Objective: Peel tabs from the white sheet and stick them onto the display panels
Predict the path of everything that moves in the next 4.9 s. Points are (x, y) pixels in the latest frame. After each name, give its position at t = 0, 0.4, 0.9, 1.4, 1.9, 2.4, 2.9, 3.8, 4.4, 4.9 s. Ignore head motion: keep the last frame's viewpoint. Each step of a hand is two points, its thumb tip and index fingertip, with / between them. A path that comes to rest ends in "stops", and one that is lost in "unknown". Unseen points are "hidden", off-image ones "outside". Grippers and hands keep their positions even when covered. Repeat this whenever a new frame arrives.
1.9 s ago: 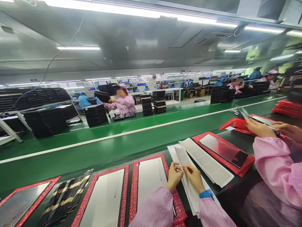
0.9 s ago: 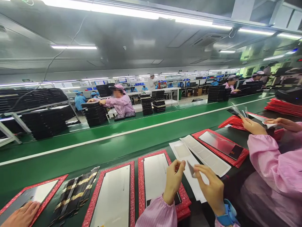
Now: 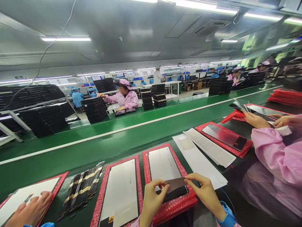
left hand: (168, 184)/(168, 189) (169, 189)/(168, 195) (169, 191)/(168, 195) (170, 193)/(170, 193) (146, 187)/(149, 188) (149, 189)/(143, 194) (169, 197)/(169, 193) stops
right hand: (187, 180)/(185, 180) (185, 184)/(183, 170) (185, 185)/(183, 170) (186, 187)/(182, 173) (186, 186)/(183, 172) (186, 186)/(182, 172) (185, 186)/(183, 173) (186, 187)/(182, 174) (187, 186)/(182, 175) (186, 208)/(181, 196)

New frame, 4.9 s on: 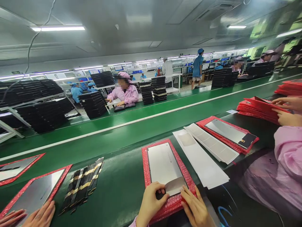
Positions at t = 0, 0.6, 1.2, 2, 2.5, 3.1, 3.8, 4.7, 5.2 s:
left hand: (167, 194)/(168, 191) (167, 194)/(168, 191) (167, 194)/(167, 183) unknown
right hand: (186, 205)/(180, 194) (187, 203)/(181, 195) (181, 203)/(176, 191) (176, 197)/(175, 179) (164, 217)/(165, 195) (167, 209)/(167, 188) (162, 205)/(163, 185) (187, 193)/(184, 179) (197, 194)/(195, 184)

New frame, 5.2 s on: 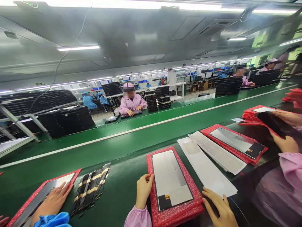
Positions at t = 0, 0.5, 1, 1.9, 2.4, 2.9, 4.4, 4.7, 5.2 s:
gray adhesive tab: (180, 195) (148, 205) (125, 209) hidden hidden hidden hidden hidden hidden
gray adhesive tab: hidden hidden hidden (192, 145) (194, 144) (217, 142) (183, 195) stops
display panel on red bubble sleeve: (170, 178) (141, 186) (59, 195) stops
left hand: (153, 174)/(153, 176) (124, 181)/(124, 181) (175, 160)/(174, 154) (165, 174)/(161, 180) unknown
right hand: (203, 204)/(201, 193) (213, 192)/(211, 183) (196, 150)/(192, 147) (193, 148)/(191, 149) (194, 147)/(192, 149) (221, 143)/(218, 143) (194, 191)/(192, 190) (194, 193)/(189, 175) (194, 194)/(188, 176)

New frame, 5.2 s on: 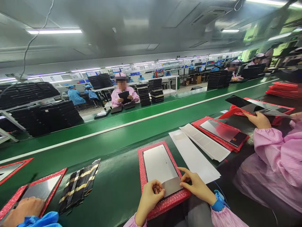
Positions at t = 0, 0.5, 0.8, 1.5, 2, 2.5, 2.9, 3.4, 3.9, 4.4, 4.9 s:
right hand: (182, 183)/(177, 167) (182, 183)/(178, 168) (183, 183)/(178, 168) (183, 182)/(178, 170) (182, 183)/(178, 170) (183, 183)/(178, 171) (182, 183)/(178, 171) (183, 185)/(180, 173) (172, 207)/(167, 199) (182, 199)/(178, 187) (178, 193)/(176, 177)

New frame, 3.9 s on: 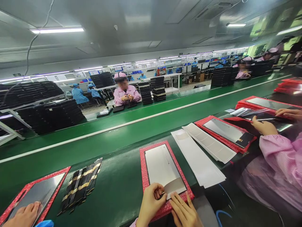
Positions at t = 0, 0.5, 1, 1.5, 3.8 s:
left hand: (166, 194)/(165, 193) (167, 190)/(165, 191) (167, 186)/(166, 192) (159, 180)/(160, 178) (172, 139)/(171, 139)
right hand: (175, 210)/(170, 202) (185, 202)/(180, 189) (181, 195)/(179, 179) (168, 207)/(167, 187) (181, 135)/(179, 135)

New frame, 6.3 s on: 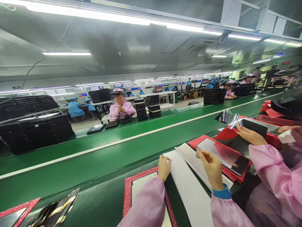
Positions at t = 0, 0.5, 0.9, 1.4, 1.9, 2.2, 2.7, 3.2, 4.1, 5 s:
gray adhesive tab: (198, 152) (160, 217) outside outside outside outside outside outside outside outside
left hand: (171, 160)/(172, 161) outside outside outside outside outside outside outside outside outside
right hand: (198, 153)/(198, 152) outside outside outside outside outside outside outside outside outside

